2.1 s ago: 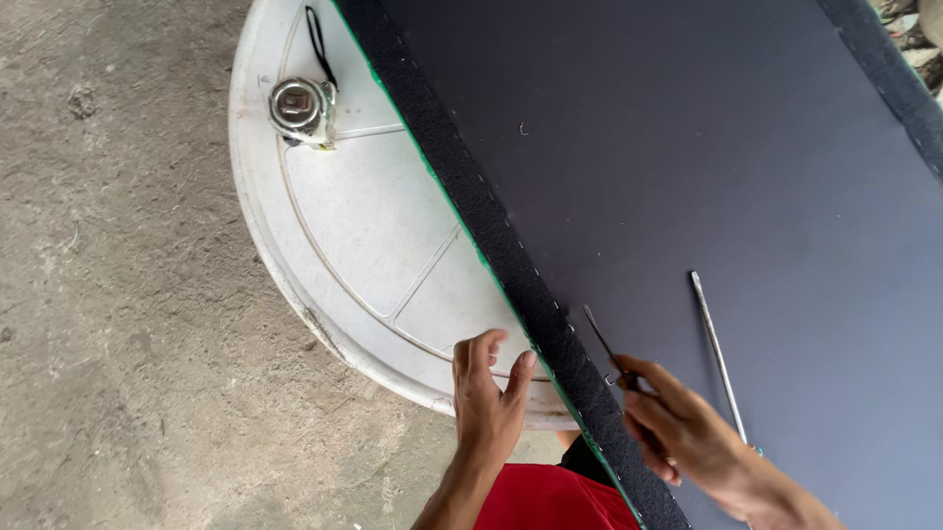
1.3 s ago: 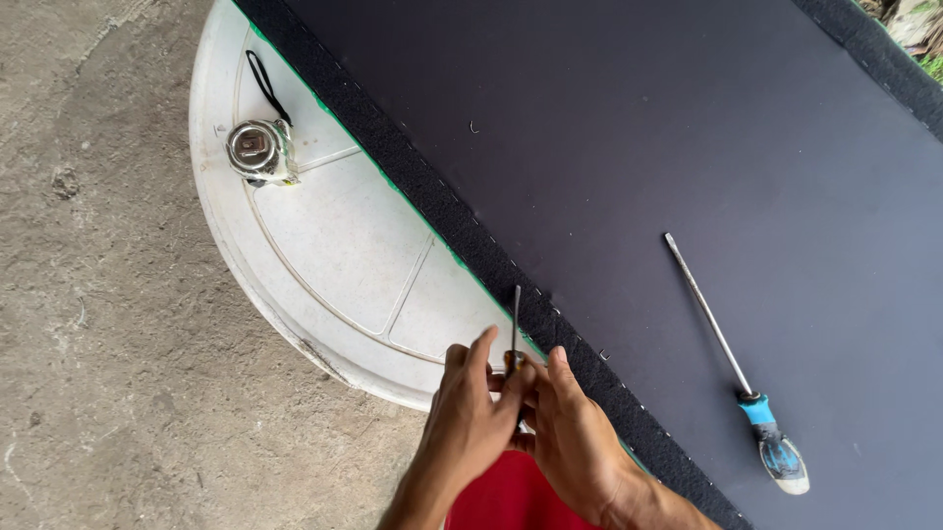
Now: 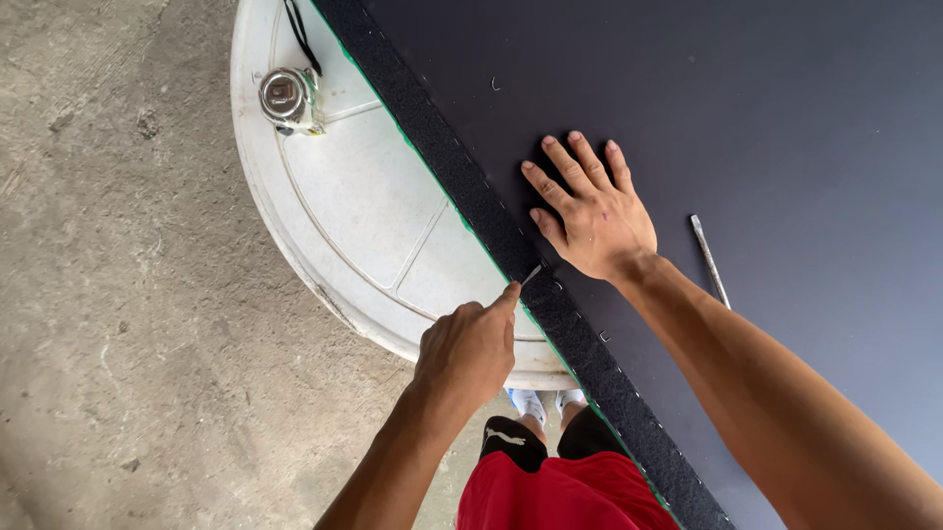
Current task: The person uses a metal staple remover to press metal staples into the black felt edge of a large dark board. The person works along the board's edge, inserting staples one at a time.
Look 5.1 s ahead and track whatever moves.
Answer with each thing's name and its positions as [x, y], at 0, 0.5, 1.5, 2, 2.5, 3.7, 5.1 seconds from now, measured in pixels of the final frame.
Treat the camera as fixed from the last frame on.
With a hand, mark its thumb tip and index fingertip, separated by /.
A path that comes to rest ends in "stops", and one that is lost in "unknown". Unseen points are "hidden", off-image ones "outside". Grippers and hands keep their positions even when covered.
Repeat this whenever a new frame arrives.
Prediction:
black-handled metal staple remover: [497, 309] [504, 299] [513, 306] [503, 298] [512, 301] [494, 289] [500, 307]
left hand: [512, 320]/[510, 288] [519, 309]/[514, 289] [522, 318]/[518, 293] [514, 302]/[514, 290] [526, 316]/[521, 297] [501, 299]/[513, 274] [517, 317]/[524, 277]

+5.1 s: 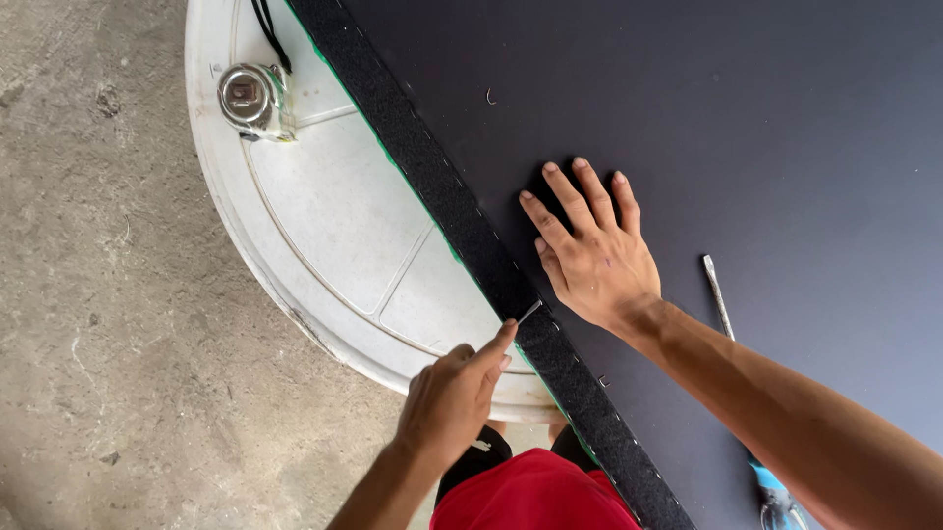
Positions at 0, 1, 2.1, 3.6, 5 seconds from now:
black-handled metal staple remover: [489, 350] [493, 361] [552, 340] [568, 311] [583, 334]
left hand: [508, 362]/[515, 317] [509, 371]/[507, 334] [552, 337]/[566, 333] [536, 300]/[506, 295] [531, 316]/[499, 297]
right hand: [543, 240]/[527, 194] [548, 235]/[530, 202] [568, 378]/[547, 307] [586, 332]/[544, 310] [574, 345]/[582, 334]

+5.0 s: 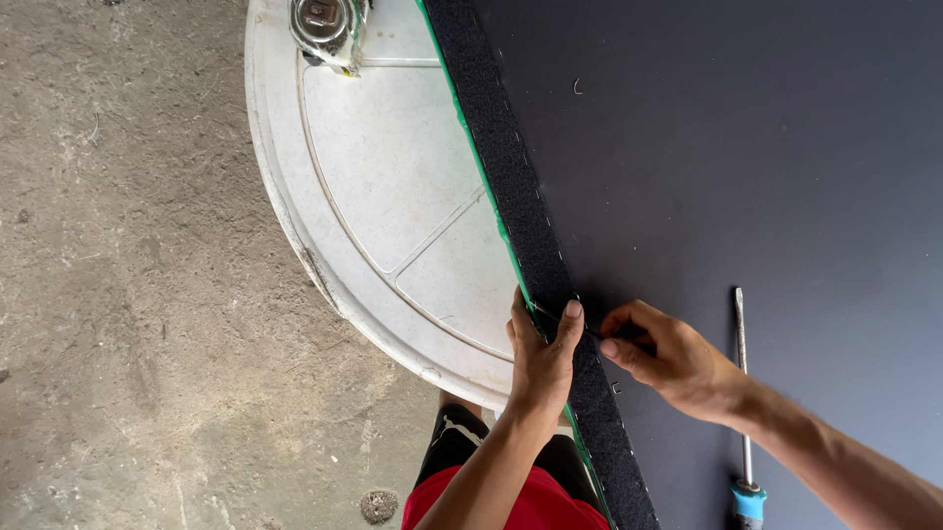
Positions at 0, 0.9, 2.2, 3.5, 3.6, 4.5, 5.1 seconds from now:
black-handled metal staple remover: [607, 336] [571, 323] [519, 309] [496, 292] [499, 287] [499, 294] [493, 299]
left hand: [575, 304]/[523, 285] [570, 274]/[512, 240] [554, 262]/[509, 229] [488, 269]/[541, 265] stops
right hand: [600, 344]/[602, 337] [572, 333]/[565, 303] [531, 297]/[539, 289] [518, 282]/[493, 265] [517, 279]/[491, 264] [512, 286]/[475, 281] [499, 281]/[472, 293]

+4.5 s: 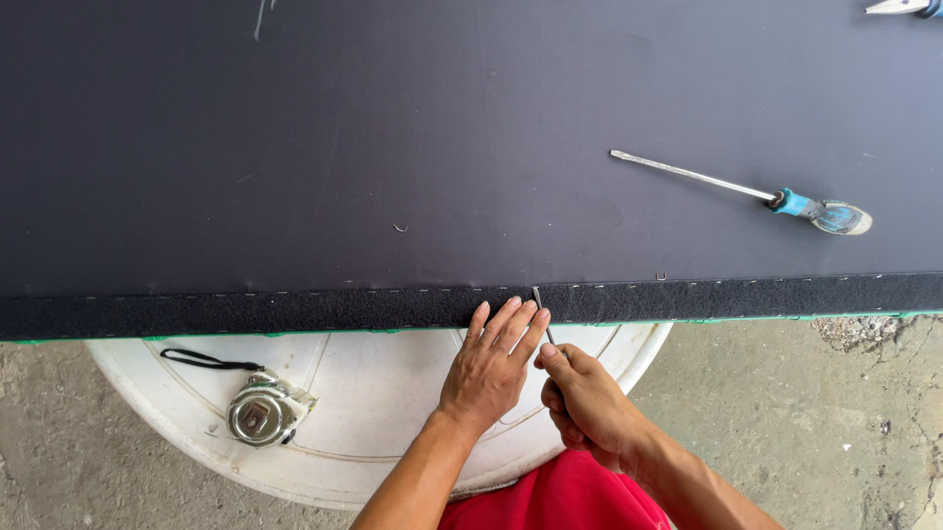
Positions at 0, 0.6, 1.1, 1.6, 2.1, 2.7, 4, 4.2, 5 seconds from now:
black-handled metal staple remover: [556, 356] [552, 350] [602, 363] [592, 332] [582, 305] [566, 313] [552, 253] [562, 258] [560, 255]
left hand: [523, 354]/[543, 314] [524, 352]/[543, 313] [527, 368]/[519, 367] [555, 324]/[590, 318] [549, 310]/[586, 305] [539, 325]/[527, 313] [524, 297]/[524, 289] stops
right hand: [554, 346]/[536, 370] [538, 341]/[539, 365] [598, 379]/[599, 353] [619, 345]/[574, 307] [605, 315]/[579, 302] [607, 326]/[550, 305] [558, 273]/[566, 251] [568, 278]/[570, 258] [568, 274]/[573, 248]

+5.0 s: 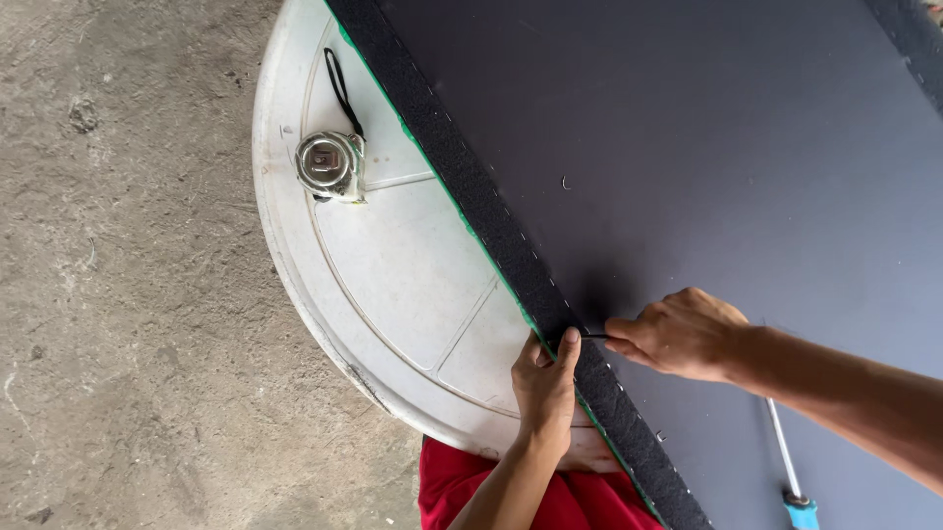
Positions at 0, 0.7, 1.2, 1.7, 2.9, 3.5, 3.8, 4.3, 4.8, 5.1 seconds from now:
black-handled metal staple remover: [622, 339] [616, 332] [606, 335] [631, 358] [540, 362] [521, 359] stops
left hand: [573, 330]/[574, 328] [567, 330]/[561, 336] [577, 353]/[543, 332] [551, 372]/[527, 344] [512, 345]/[556, 322] [502, 332]/[548, 317] [500, 330]/[547, 320] [506, 334]/[548, 319] [505, 344]/[553, 318] [500, 350]/[552, 318]
right hand: [611, 356]/[634, 346] [599, 345]/[633, 328] [598, 349]/[622, 319] [622, 377]/[625, 365] [537, 363]/[554, 336] [516, 341]/[551, 328] [511, 346]/[545, 337] [506, 342]/[535, 333] [509, 349]/[515, 331] [515, 360]/[515, 340]

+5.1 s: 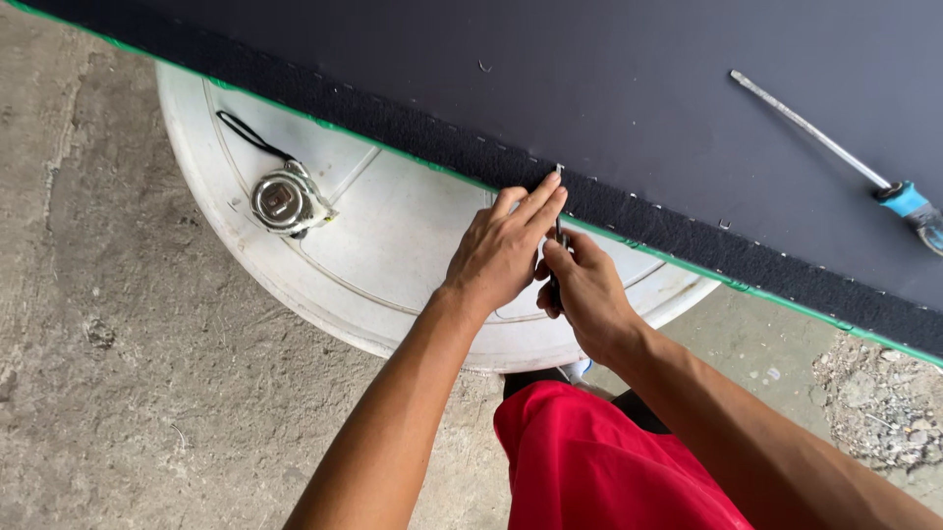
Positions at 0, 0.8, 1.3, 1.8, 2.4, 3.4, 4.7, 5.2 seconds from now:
black-handled metal staple remover: [558, 241] [543, 222] [547, 216] [524, 233] [539, 226] [514, 206] [512, 202] [499, 215]
left hand: [535, 250]/[559, 188] [502, 228]/[532, 179] [511, 221]/[536, 168] [505, 221]/[527, 173] [498, 216]/[530, 168] [481, 204]/[502, 156] [474, 198]/[504, 149] [476, 200]/[499, 158]
right hand: [552, 246]/[543, 234] [536, 223]/[543, 197] [540, 209]/[543, 189] [513, 226]/[530, 200] [527, 214]/[539, 197] [503, 204]/[516, 181] [505, 188]/[513, 177] [486, 218]/[502, 192]

